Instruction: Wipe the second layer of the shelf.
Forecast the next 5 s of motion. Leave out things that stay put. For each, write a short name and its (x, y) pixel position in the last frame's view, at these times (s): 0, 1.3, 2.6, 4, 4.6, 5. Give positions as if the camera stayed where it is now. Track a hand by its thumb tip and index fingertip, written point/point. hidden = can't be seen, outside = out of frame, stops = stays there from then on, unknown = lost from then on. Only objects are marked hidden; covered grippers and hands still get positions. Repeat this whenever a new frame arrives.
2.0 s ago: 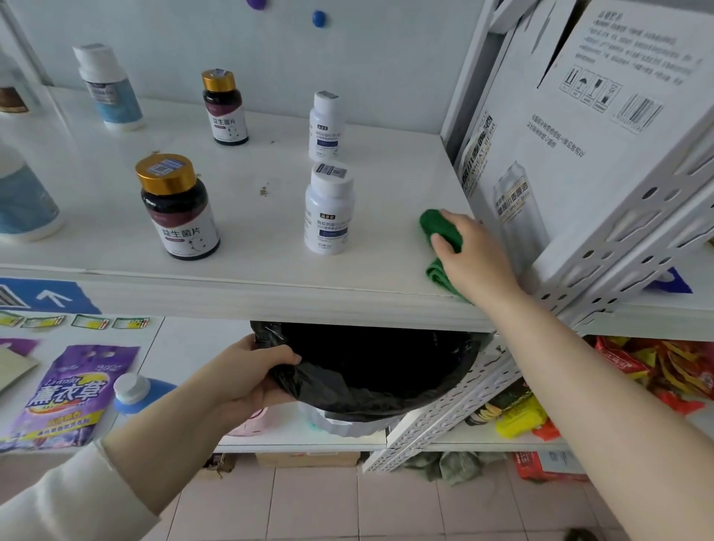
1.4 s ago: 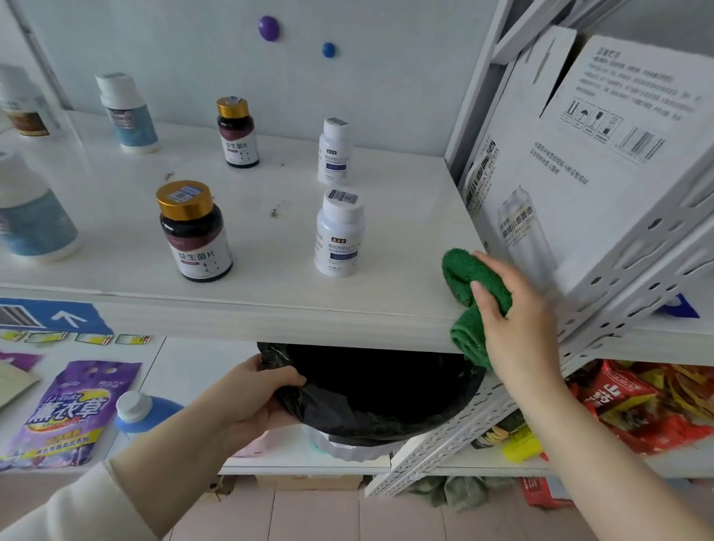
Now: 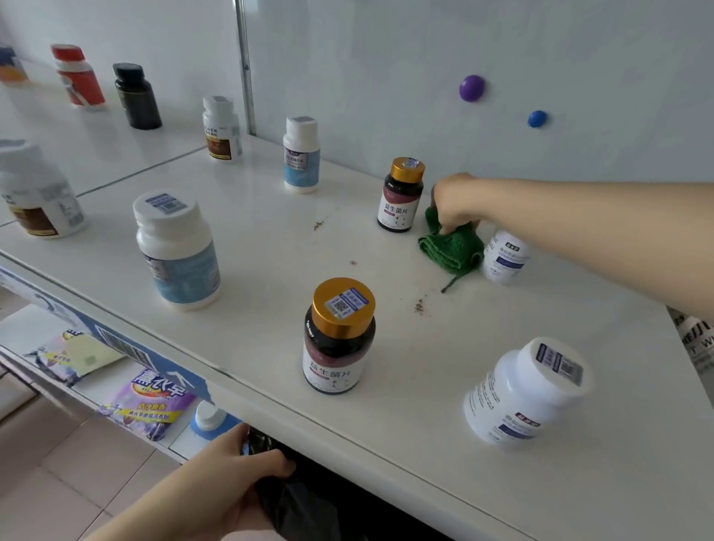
green cleaning rag: (451, 245) (359, 222) (332, 279) (479, 328) (638, 465) (625, 487)
trash bin with black liner: (346, 502) (281, 481) (327, 506) (351, 520) outside outside
left hand: (301, 485)/(311, 442) (242, 491)/(262, 447) (253, 484)/(269, 443) (282, 508)/(295, 475) outside outside
right hand: (435, 230)/(443, 225) (363, 197)/(362, 200) (345, 289)/(298, 282) (511, 333)/(493, 360) (608, 450)/(566, 386) (587, 462)/(563, 402)

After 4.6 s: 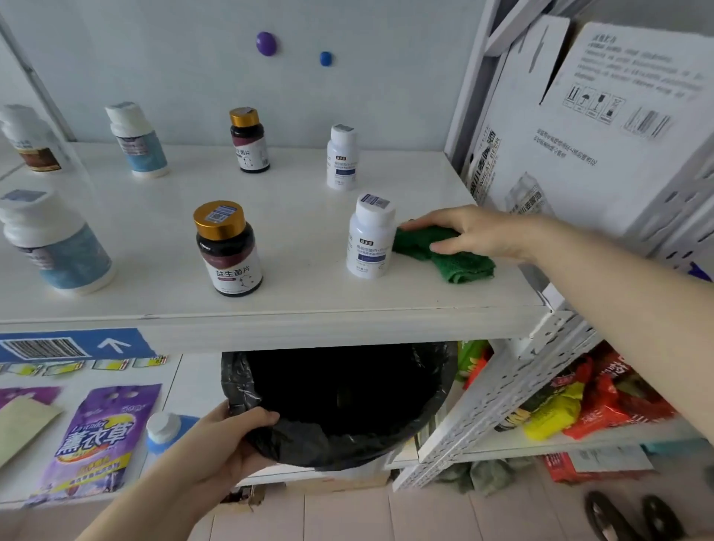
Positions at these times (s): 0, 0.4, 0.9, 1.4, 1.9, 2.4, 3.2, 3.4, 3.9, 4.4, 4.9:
green cleaning rag: (444, 252) (441, 266) (483, 271) (500, 343) (406, 404) outside outside outside outside outside outside
trash bin with black liner: (338, 404) (373, 406) (417, 407) (414, 411) (361, 436) outside outside outside outside outside outside
left hand: (279, 419)/(287, 401) (314, 435)/(318, 413) (356, 433)/(356, 412) (358, 436)/(358, 415) (322, 494)/(320, 461) outside outside outside outside outside outside
right hand: (428, 252)/(398, 229) (417, 262)/(399, 239) (463, 237)/(461, 220) (482, 316)/(475, 268) (394, 402)/(382, 357) outside outside outside outside outside outside

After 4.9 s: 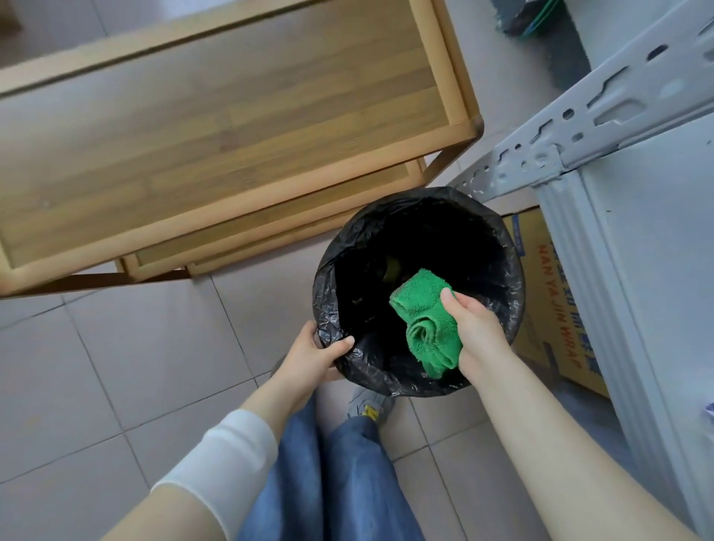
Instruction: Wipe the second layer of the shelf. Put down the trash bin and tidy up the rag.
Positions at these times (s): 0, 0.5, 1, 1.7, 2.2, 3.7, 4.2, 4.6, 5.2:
green cleaning rag: (427, 322) (429, 362) hidden hidden hidden hidden hidden hidden hidden
right hand: (439, 289)/(434, 290) (455, 315)/(409, 316) unknown

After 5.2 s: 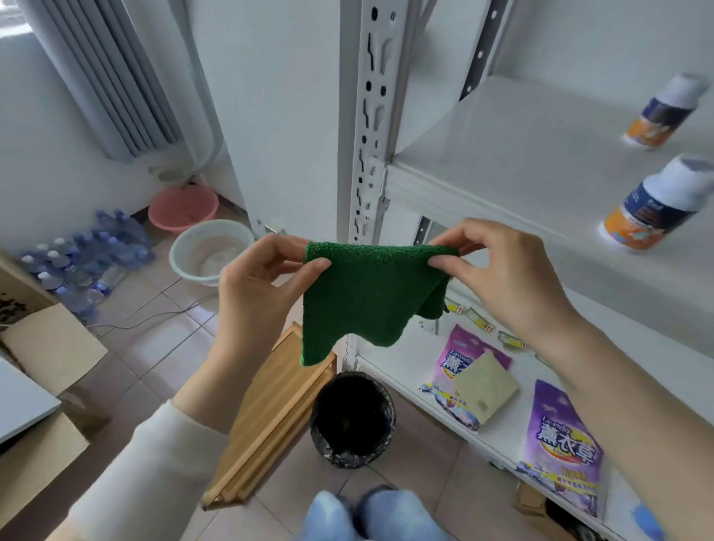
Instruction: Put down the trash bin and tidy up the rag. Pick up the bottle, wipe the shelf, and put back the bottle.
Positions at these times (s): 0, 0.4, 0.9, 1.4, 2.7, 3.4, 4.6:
green cleaning rag: (374, 292) (503, 156) (499, 179) (487, 172) (525, 117) (539, 99) (680, 204)
white bottle with navy and orange label: (656, 204) (656, 204) (656, 204) (656, 204) (617, 181) (497, 88) (611, 147)
left hand: (329, 265)/(316, 261) (473, 88)/(452, 85) (518, 170)/(517, 150) (666, 210)/(628, 159) (647, 200)/(626, 149) (527, 96)/(501, 66) (643, 159)/(647, 114)
right hand: (426, 258)/(427, 252) (557, 97)/(560, 88) (633, 128)/(627, 112) (582, 115)/(557, 104) (515, 118)/(510, 104) (527, 86)/(539, 75) (652, 192)/(665, 161)

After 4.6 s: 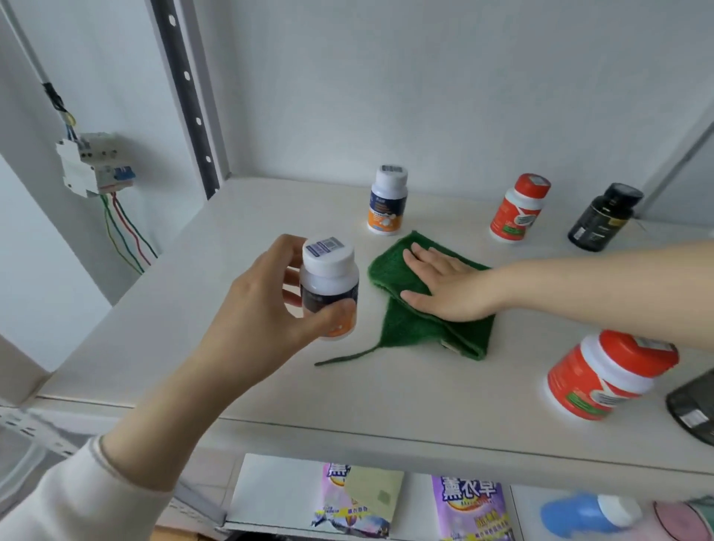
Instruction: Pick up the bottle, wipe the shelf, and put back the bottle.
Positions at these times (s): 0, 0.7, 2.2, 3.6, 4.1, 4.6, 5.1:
green cleaning rag: (430, 297) (433, 303) (354, 214) (462, 283) (479, 310) (499, 342) (568, 425)
white bottle with navy and orange label: (329, 287) (378, 343) stops
white bottle with navy and orange label: (387, 200) (387, 200) (306, 132) (381, 195) stops
red and white bottle with red cap: (608, 375) (608, 375) (608, 375) (608, 375) (608, 375) (644, 283) (547, 246)
left hand: (355, 309)/(331, 266) (371, 236)/(338, 192) (312, 109)/(306, 76) (424, 128)/(414, 93) (694, 385)/(653, 308) outside/(670, 204) (606, 225)/(569, 175)
right hand: (402, 293)/(404, 250) (399, 300)/(399, 252) (326, 207)/(333, 184) (442, 298)/(419, 249) unknown

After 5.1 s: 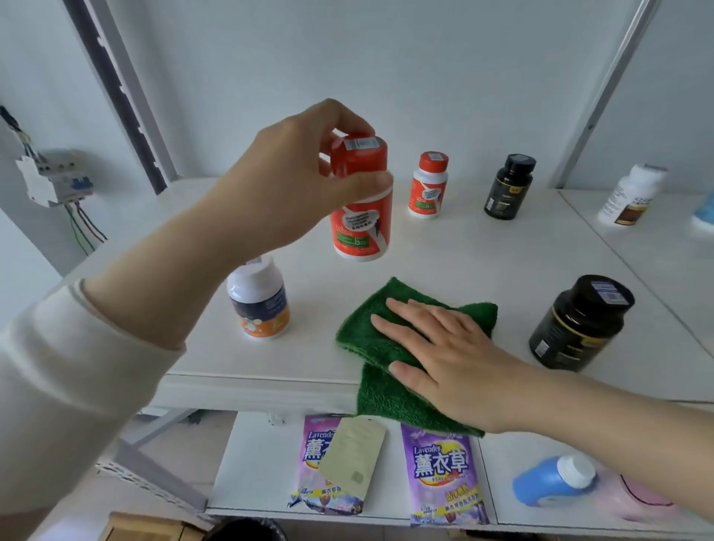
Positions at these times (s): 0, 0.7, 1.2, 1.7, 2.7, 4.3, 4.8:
green cleaning rag: (413, 355) (447, 312) (467, 288) (419, 389) (542, 178) hidden hidden
red and white bottle with red cap: (360, 199) (351, 187) (345, 179) (377, 235) (470, 307) hidden hidden

